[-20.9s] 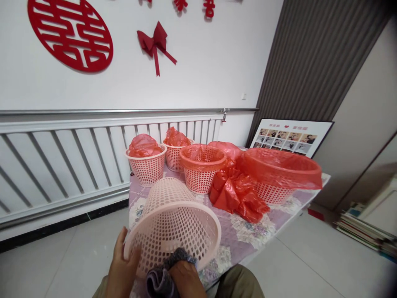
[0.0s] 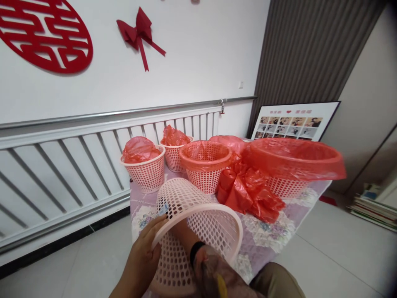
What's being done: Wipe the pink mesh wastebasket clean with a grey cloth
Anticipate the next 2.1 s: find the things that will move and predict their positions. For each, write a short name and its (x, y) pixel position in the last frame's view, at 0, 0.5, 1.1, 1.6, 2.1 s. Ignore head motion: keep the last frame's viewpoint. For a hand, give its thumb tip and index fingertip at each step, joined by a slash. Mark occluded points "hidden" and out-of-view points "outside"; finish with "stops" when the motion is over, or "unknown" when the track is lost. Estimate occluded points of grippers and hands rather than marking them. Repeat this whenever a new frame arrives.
pink mesh wastebasket without a liner: (194, 234) (193, 234) (188, 238) (183, 236) (180, 235)
grey cloth: hidden (170, 270) (184, 279) (175, 239) (177, 231)
left hand: (152, 244)/(167, 221) (151, 245)/(163, 222) (146, 248)/(147, 232) (143, 250)/(142, 237) unknown

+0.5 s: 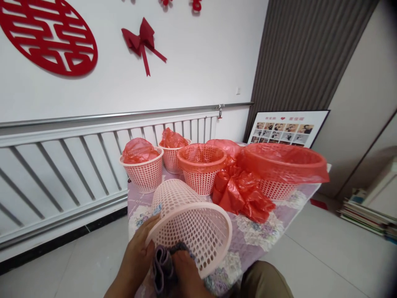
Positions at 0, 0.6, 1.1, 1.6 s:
pink mesh wastebasket without a liner: (187, 230) (183, 234) (178, 233) (175, 232)
grey cloth: (165, 266) (178, 272) (170, 233) (173, 228)
left hand: (148, 239)/(160, 219) (143, 242)/(144, 228) (140, 245)/(139, 233) unknown
right hand: (173, 270)/(167, 265) (191, 293)/(182, 263) (189, 242)/(181, 223) (209, 246)/(209, 232)

